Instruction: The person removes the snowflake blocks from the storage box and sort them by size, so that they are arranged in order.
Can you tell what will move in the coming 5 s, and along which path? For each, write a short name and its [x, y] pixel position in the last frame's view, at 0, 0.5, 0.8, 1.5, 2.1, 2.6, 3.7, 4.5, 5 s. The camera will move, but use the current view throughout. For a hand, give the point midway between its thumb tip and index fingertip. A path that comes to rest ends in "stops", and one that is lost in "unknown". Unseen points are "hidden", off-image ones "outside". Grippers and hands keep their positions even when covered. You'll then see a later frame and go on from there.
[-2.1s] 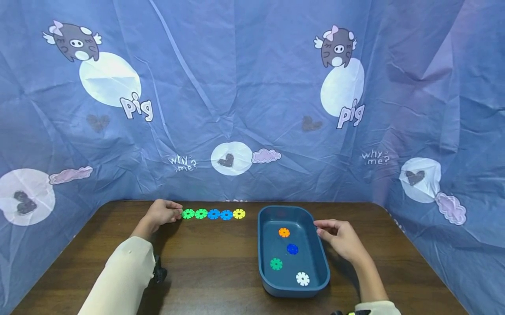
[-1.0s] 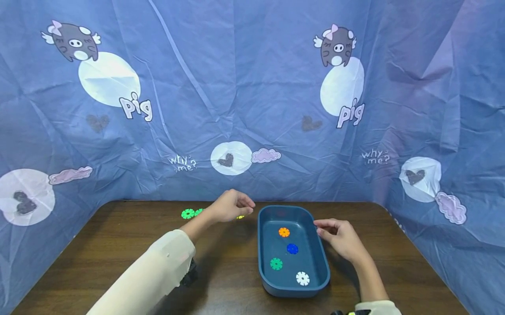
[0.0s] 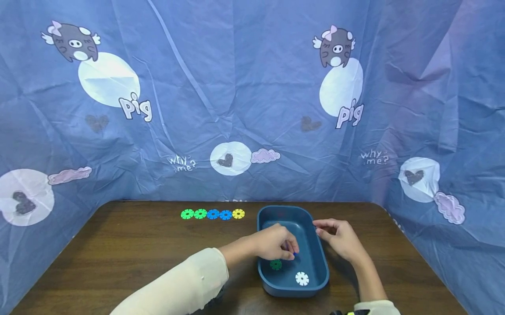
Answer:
white snowflake block: [302, 278] [303, 278] [303, 278] [300, 275] [297, 256] [279, 226] [195, 208] [175, 212] [176, 214]
left hand: [291, 250] [298, 268] [298, 270] [294, 268] [291, 247] [272, 219] [193, 205] [173, 209] [173, 211]

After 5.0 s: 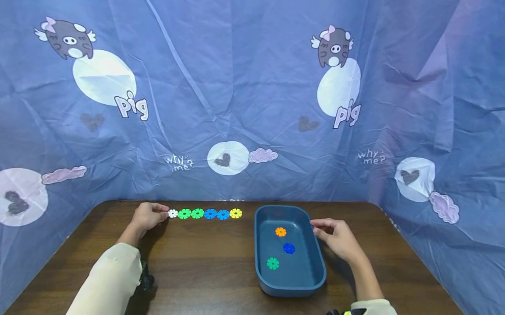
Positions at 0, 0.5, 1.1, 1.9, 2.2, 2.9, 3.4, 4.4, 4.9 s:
left hand: [169, 211] [171, 208] [196, 198] [247, 205] [260, 212] [285, 230] [288, 242] [289, 246] [289, 239]

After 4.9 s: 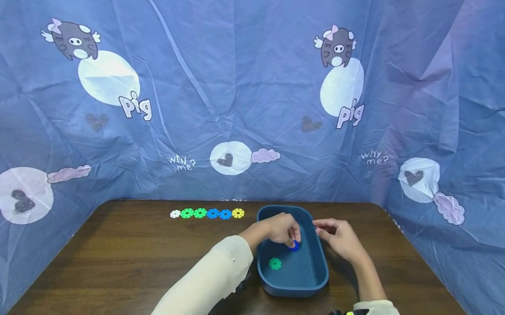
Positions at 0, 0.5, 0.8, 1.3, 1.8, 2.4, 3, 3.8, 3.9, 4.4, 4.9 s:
dark blue snowflake block: [294, 246] [288, 227] [275, 214] [241, 207] [204, 204] [173, 204] [166, 211] stops
left hand: [292, 240] [283, 220] [270, 209] [237, 201] [203, 199] [172, 202] [165, 208] [161, 210] [161, 209] [179, 199] [210, 198]

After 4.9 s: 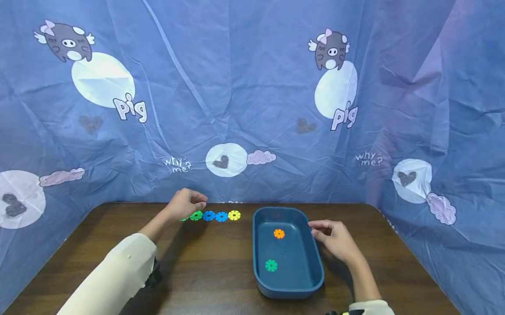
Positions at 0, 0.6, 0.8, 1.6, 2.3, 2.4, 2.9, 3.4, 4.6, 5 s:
teal green snowflake block: [271, 265] [271, 265] [271, 265] [271, 267] [287, 262] [287, 263] [287, 262] [286, 263] [246, 224] [208, 217]
left hand: [206, 200] [244, 210] [254, 218] [276, 258] [286, 259] [285, 259] [285, 259] [285, 256] [242, 216] [206, 212]

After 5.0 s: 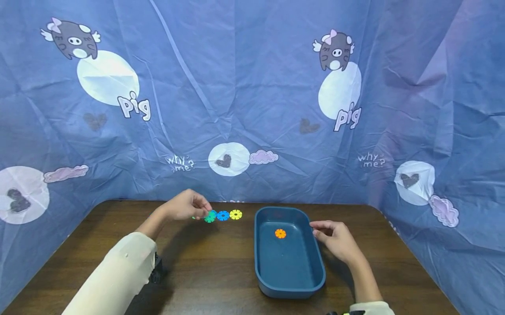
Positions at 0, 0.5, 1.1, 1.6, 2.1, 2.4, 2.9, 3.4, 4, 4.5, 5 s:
teal green snowflake block: [210, 216] [173, 210] [156, 209] [151, 213] stops
left hand: [208, 211] [173, 206] [156, 206] [150, 209] [150, 212] [150, 211] [160, 204] [194, 196] [235, 199] [262, 211] [280, 232]

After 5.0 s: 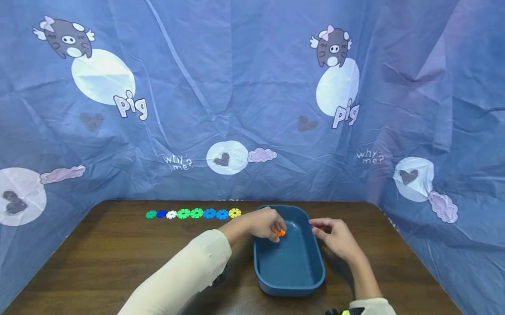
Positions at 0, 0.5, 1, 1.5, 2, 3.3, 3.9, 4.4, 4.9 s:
orange snowflake block: [280, 232] [281, 231] [281, 235] [283, 235] [286, 231] [223, 207] [176, 207] [143, 210] [138, 214]
left hand: [279, 230] [280, 229] [280, 232] [281, 234] [282, 226] [219, 202] [175, 204] [143, 208] [138, 212]

